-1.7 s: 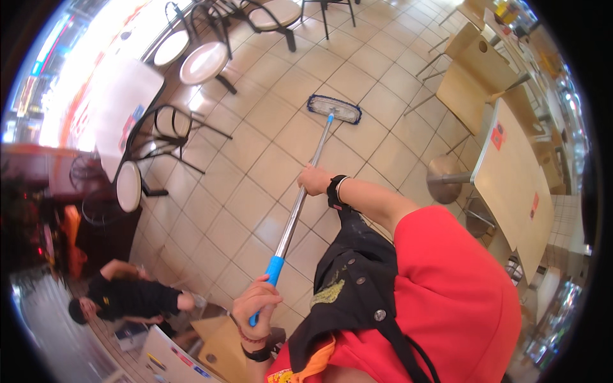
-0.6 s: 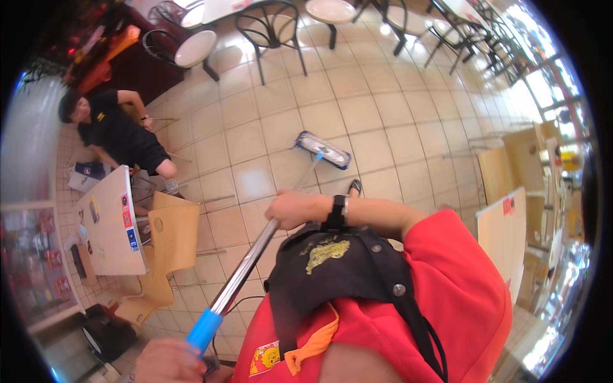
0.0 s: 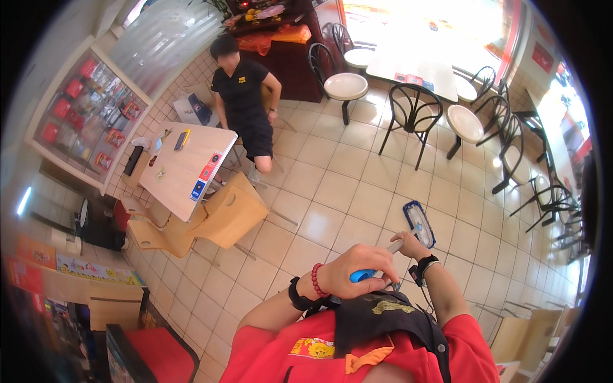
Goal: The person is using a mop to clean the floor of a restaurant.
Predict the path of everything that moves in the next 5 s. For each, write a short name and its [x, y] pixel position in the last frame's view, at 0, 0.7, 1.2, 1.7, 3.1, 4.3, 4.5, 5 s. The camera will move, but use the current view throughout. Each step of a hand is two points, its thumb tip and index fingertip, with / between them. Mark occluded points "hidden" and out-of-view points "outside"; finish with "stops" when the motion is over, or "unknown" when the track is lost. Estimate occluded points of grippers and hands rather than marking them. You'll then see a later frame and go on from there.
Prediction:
flat mop with metal pole and blue grip: [397, 246] [406, 240] [408, 241] [406, 243] [433, 249] [440, 248] stops
left hand: [384, 286]/[394, 281] [393, 273]/[406, 267] [397, 285]/[409, 276] [394, 286]/[406, 278] outside outside outside outside
right hand: [397, 246]/[393, 243] [385, 251]/[388, 242] [389, 253]/[396, 247] [387, 254]/[394, 248] [423, 246]/[429, 249] [437, 246]/[442, 250] stops

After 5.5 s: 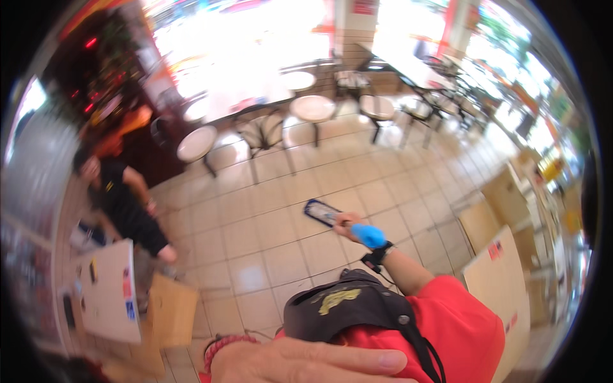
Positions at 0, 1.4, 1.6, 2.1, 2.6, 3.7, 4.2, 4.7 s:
flat mop with metal pole and blue grip: [345, 224] [371, 215] [371, 214] [359, 212] [355, 217] [339, 232] [337, 234] [348, 238]
left hand: outside outside/[488, 284] outside/[460, 290] [263, 358]/[311, 327] outside unknown
right hand: [324, 230]/[329, 229] [360, 215]/[361, 216] [360, 214]/[361, 215] [365, 211]/[365, 212] [351, 218]/[353, 220] [340, 231]/[344, 233] [335, 231]/[338, 233] [337, 238]/[342, 237]

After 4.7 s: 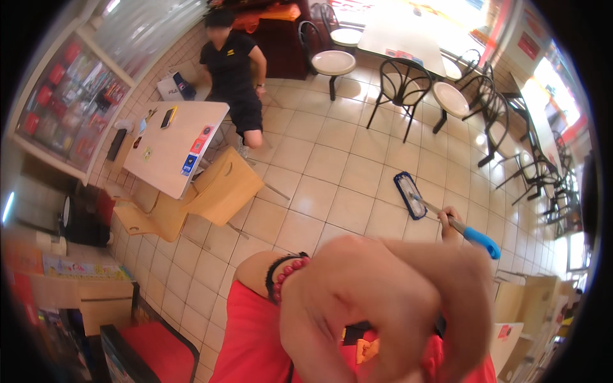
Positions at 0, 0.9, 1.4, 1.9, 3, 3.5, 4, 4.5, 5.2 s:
flat mop with metal pole and blue grip: [443, 216] [400, 199] [363, 202] [367, 176] [497, 220] [477, 222] [428, 209] [429, 215] [484, 257]
left hand: outside [396, 237]/[400, 225] [315, 281]/[313, 258] [331, 202]/[324, 211] [493, 223]/[495, 220] [468, 225]/[472, 222] [432, 206]/[422, 196] [402, 155]/[394, 163] [483, 245]/[482, 244]
right hand: [436, 210]/[439, 212] [382, 205]/[386, 201] [339, 223]/[340, 220] [345, 189]/[350, 187] [488, 228]/[490, 224] [461, 229]/[465, 221] [396, 213]/[399, 212] [407, 220]/[408, 219] [476, 267]/[476, 263]

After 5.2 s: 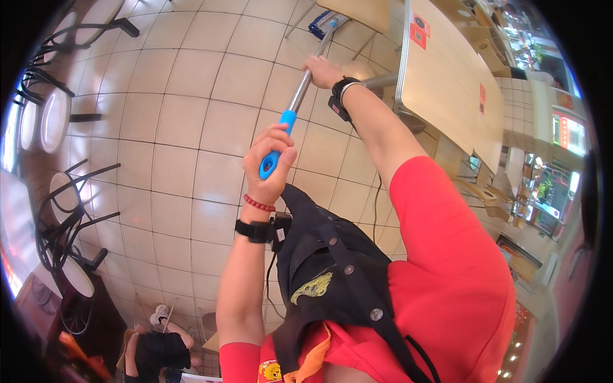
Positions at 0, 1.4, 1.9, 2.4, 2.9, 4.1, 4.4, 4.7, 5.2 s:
flat mop with metal pole and blue grip: [303, 88] [318, 224] [292, 276] [380, 162] [336, 232] [331, 208] [330, 259] [343, 262] [371, 198]
left hand: [286, 151]/[284, 156] [255, 325]/[256, 326] outside [357, 229]/[363, 225] [296, 361]/[295, 361] [296, 335]/[299, 333] outside outside [333, 296]/[333, 299]
right hand: [310, 76]/[303, 72] [318, 197]/[317, 196] [290, 258]/[287, 255] [374, 141]/[372, 139] [317, 210]/[315, 208] [317, 182]/[313, 179] [306, 224]/[302, 220] [328, 233]/[323, 232] [354, 176]/[352, 174]

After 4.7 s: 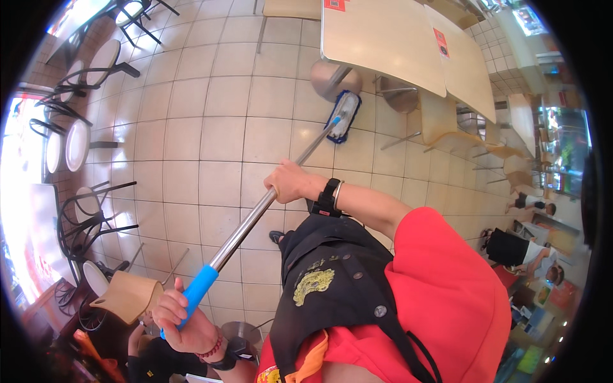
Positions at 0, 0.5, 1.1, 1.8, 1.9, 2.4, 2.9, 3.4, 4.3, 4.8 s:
flat mop with metal pole and blue grip: [269, 197] [305, 142] [308, 201] [359, 158] [358, 159] [351, 180] [379, 136] [381, 143] [295, 195] [371, 149]
left hand: [159, 317]/[178, 325] [231, 211]/[239, 221] [226, 277]/[238, 284] [325, 221]/[330, 226] [318, 227]/[324, 233] [290, 257]/[291, 267] [367, 169]/[359, 175] [369, 183]/[357, 185] [171, 380]/[188, 376] [367, 185]/[357, 189]
right hand: [280, 191]/[275, 191] [310, 142]/[307, 140] [318, 196]/[319, 195] [361, 155]/[361, 155] [360, 158]/[359, 157] [349, 177]/[351, 176] [380, 133]/[378, 132] [383, 143]/[381, 140] [266, 225]/[262, 224] [374, 146]/[374, 143]

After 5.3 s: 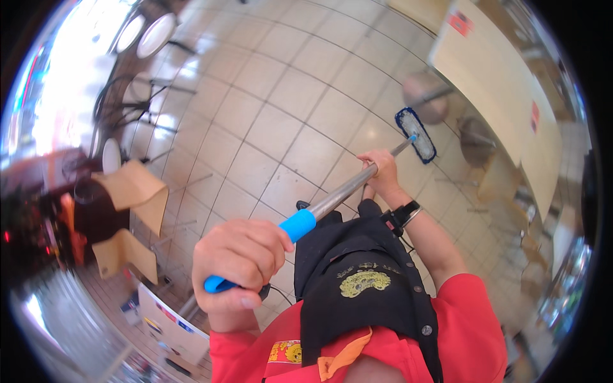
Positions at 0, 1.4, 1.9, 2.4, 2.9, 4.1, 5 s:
flat mop with metal pole and blue grip: [356, 182] [170, 336] [180, 317] [197, 351] [206, 372] [226, 371] [277, 326]
left hand: [261, 311]/[250, 290] outside [176, 326]/[175, 328] outside outside outside outside/[348, 381]
right hand: [364, 164]/[360, 160] [190, 316]/[186, 320] [191, 301]/[188, 306] [217, 328]/[214, 326] [221, 348]/[218, 346] [231, 336]/[226, 336] [281, 299]/[286, 304]

